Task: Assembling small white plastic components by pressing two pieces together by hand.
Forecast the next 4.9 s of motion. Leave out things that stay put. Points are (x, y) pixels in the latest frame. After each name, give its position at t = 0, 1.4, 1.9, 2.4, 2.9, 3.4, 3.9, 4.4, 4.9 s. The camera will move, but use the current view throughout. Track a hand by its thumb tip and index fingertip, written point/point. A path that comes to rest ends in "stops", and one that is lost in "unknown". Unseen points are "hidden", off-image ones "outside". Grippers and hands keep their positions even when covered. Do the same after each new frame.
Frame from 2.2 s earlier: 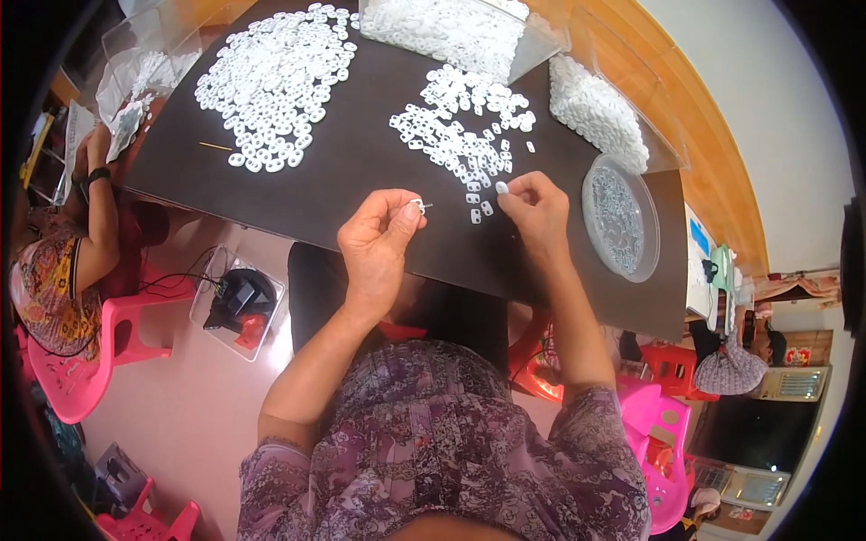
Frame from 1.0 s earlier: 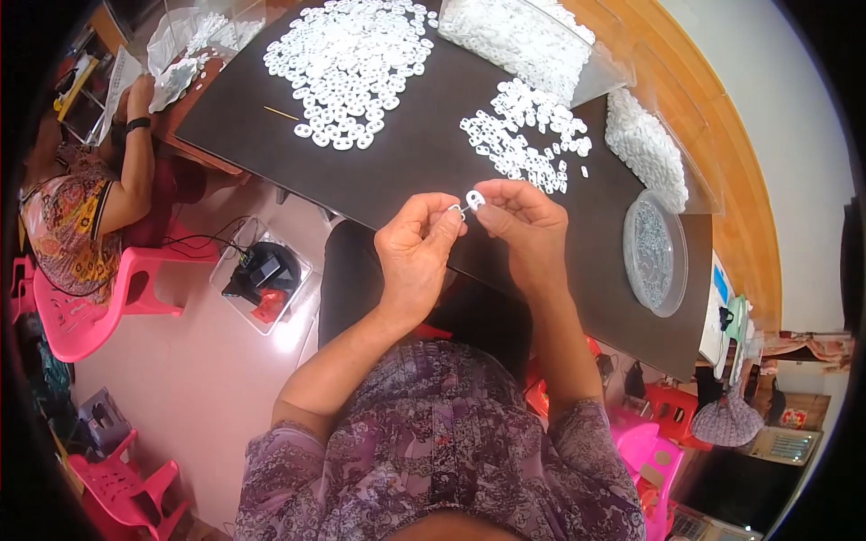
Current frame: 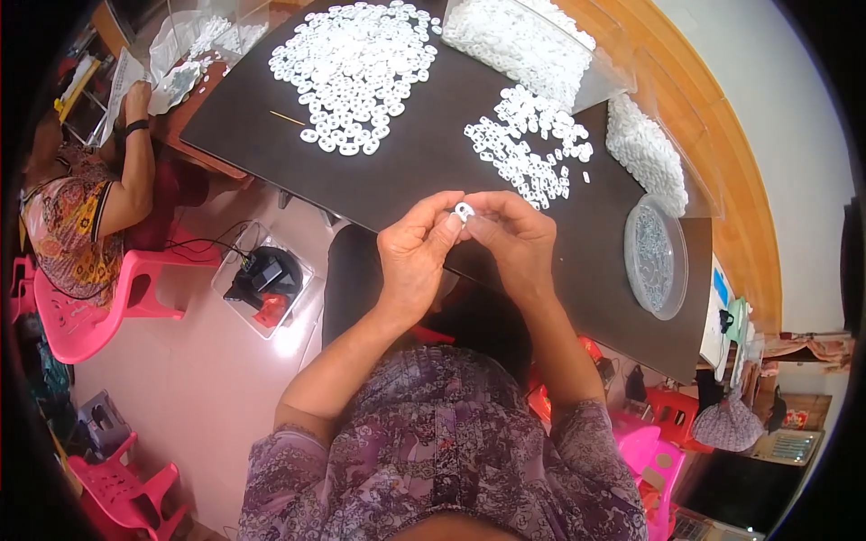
white oval plastic shell: (464, 211) (452, 215) (448, 216) (455, 223) (453, 221) (456, 225) (466, 240) (464, 233) (459, 224)
small white plastic insert: (457, 215) (446, 215) (444, 216) (451, 222) (449, 221) (454, 225) (463, 240) (462, 232) (456, 224)
left hand: (460, 218)/(461, 194) (447, 221)/(448, 199) (440, 215)/(447, 202) (443, 223)/(450, 205) (437, 215)/(448, 211) (437, 221)/(448, 212) (454, 237)/(459, 228) (444, 225)/(452, 223) (443, 221)/(453, 205)
right hand: (474, 218)/(470, 203) (454, 234)/(454, 211) (451, 230)/(454, 207) (453, 235)/(461, 212) (449, 233)/(460, 213) (448, 237)/(465, 213) (459, 245)/(473, 229) (453, 240)/(470, 220) (454, 231)/(466, 217)

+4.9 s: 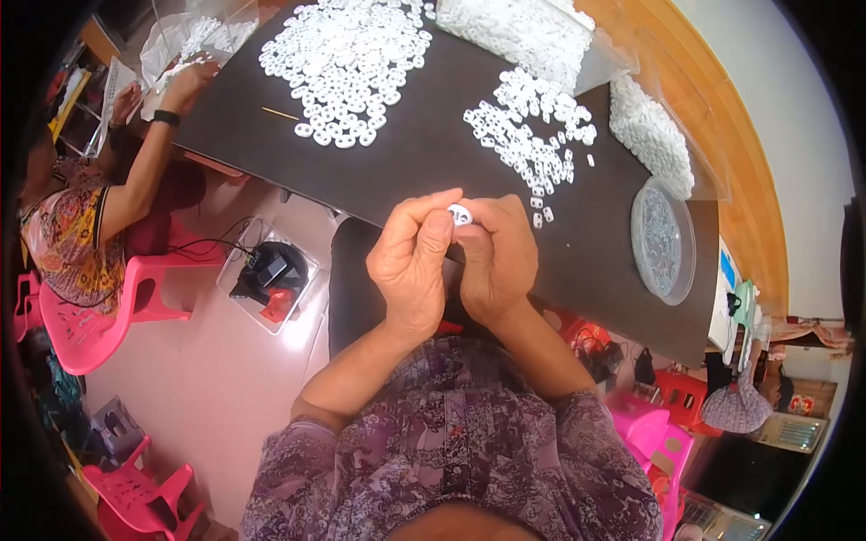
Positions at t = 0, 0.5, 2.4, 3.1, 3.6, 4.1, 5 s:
left hand: (444, 212)/(453, 196) (444, 209)/(453, 190) (584, 166)/(580, 164) (520, 219)/(529, 216) (536, 251)/(543, 248) (529, 249)/(533, 243) (528, 245)/(531, 240)
right hand: (455, 223)/(467, 207) (456, 211)/(464, 199) (675, 114)/(676, 116) (579, 140)/(572, 129) (586, 152)/(585, 141) (588, 113)/(590, 108) (597, 154)/(590, 142)

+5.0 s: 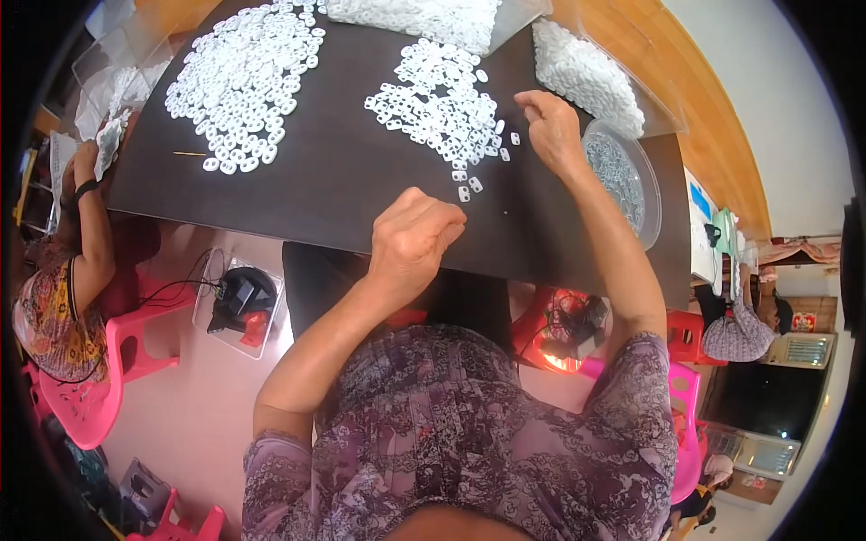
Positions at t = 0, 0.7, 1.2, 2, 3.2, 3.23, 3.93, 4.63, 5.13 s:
white oval plastic shell: hidden hidden hidden hidden hidden hidden (497, 125) (500, 126) (463, 160)
small white plastic insert: hidden hidden hidden hidden (487, 127) (487, 127) (478, 154) stops
left hand: (458, 222)/(457, 218) (480, 217)/(489, 208) (453, 220)/(463, 213) (427, 220)/(430, 218) (443, 187)/(455, 179) (441, 185)/(452, 177) (411, 190)/(408, 184) (416, 192)/(418, 189) (409, 185)/(412, 179)
right hand: (527, 108)/(517, 98) (521, 148)/(512, 136) (499, 167)/(496, 145) (446, 142)/(442, 122) (498, 139)/(495, 128) (495, 138)/(493, 127) (486, 158)/(488, 151) (514, 133)/(505, 121) (469, 157)/(463, 149)

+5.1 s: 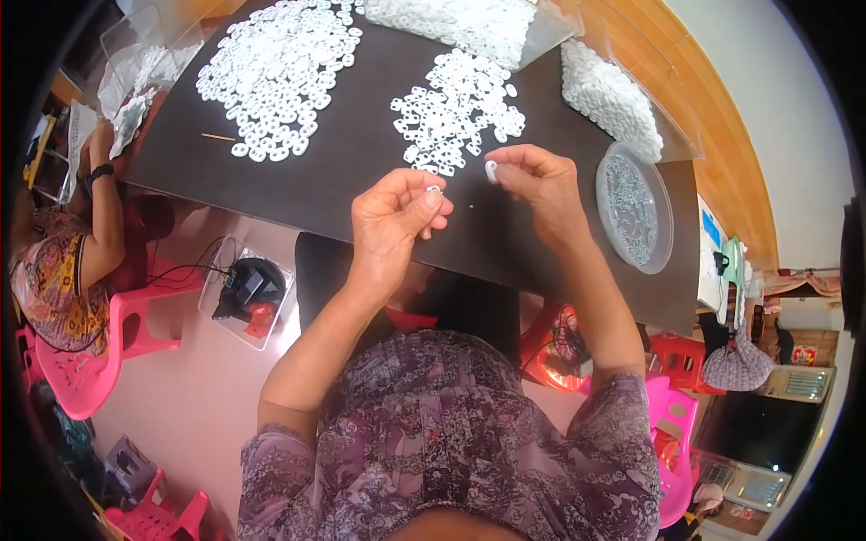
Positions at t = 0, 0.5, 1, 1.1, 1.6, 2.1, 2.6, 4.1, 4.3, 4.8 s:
small white plastic insert: (433, 191) (430, 192) (451, 189) (446, 192) (433, 200) (439, 207) (436, 210) (439, 195) (433, 198) (423, 199)
white oval plastic shell: (491, 170) (463, 175) (495, 170) stops
tiny metal spring: hidden hidden hidden hidden hidden hidden hidden (455, 193) (443, 199) (437, 201)
left hand: (440, 190)/(442, 184) (434, 192)/(437, 184) (443, 185)/(451, 182) (437, 185)/(446, 183) (438, 199)/(440, 189) (441, 201)/(442, 197) (437, 206)/(437, 202) (438, 194)/(442, 189) (431, 199)/(437, 192) (423, 200)/(429, 195)
right hand: (498, 168)/(492, 161) (473, 174)/(468, 164) (500, 169)/(500, 164) (496, 171)/(497, 166) (587, 182)/(588, 173) (622, 201)/(618, 192) (630, 215)/(628, 212) (472, 199)/(469, 186) (453, 203)/(452, 187) unknown

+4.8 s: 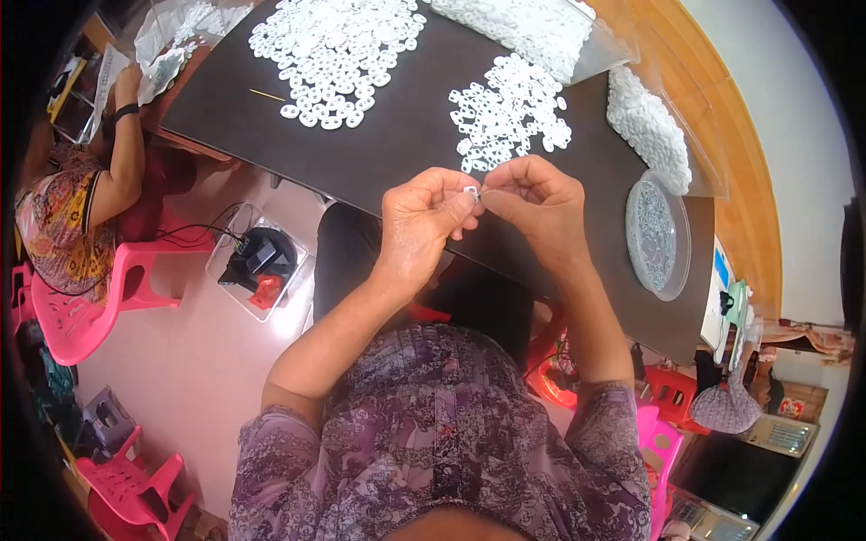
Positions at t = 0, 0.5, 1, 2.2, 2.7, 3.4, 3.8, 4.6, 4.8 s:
small white plastic insert: (471, 192) (468, 193) (468, 191) (461, 181) (461, 181) (463, 177) (456, 185) (445, 185) (446, 186)
tiny metal spring: (483, 196) (477, 197) (475, 192) hidden (473, 181) (475, 177) (465, 187) (458, 181) (456, 183)
white oval plastic shell: hidden hidden hidden hidden (549, 144) (517, 162) (474, 183) (472, 168) (468, 169)
left hand: (471, 193)/(477, 189) (469, 196)/(476, 192) (469, 197)/(474, 192) (464, 185)/(468, 179) (463, 182)/(465, 175) (463, 179)/(467, 173) (456, 182)/(463, 180) (448, 185)/(451, 177) (447, 188)/(451, 178)

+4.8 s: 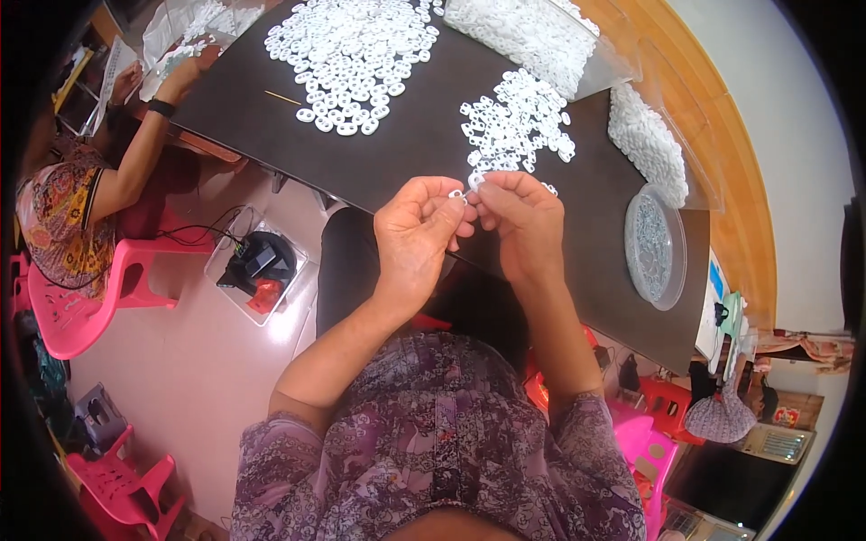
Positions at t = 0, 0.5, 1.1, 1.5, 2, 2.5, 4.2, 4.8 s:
white oval plastic shell: (476, 180) (467, 181) (464, 183) (464, 185) (462, 185) (460, 189) (447, 198) (447, 204)
left hand: (457, 198)/(461, 189) (453, 199)/(457, 191) (448, 199)/(452, 192) (447, 199)/(453, 193) (447, 200)/(452, 192) (452, 201)/(456, 181) (436, 199)/(443, 182) (437, 203)/(444, 189)
right hand: (488, 187)/(488, 179) (477, 187)/(479, 179) (475, 188)/(475, 180) (474, 189)/(474, 181) (471, 191)/(472, 182) (470, 196)/(470, 185) (444, 218)/(457, 189) (443, 215)/(456, 196)

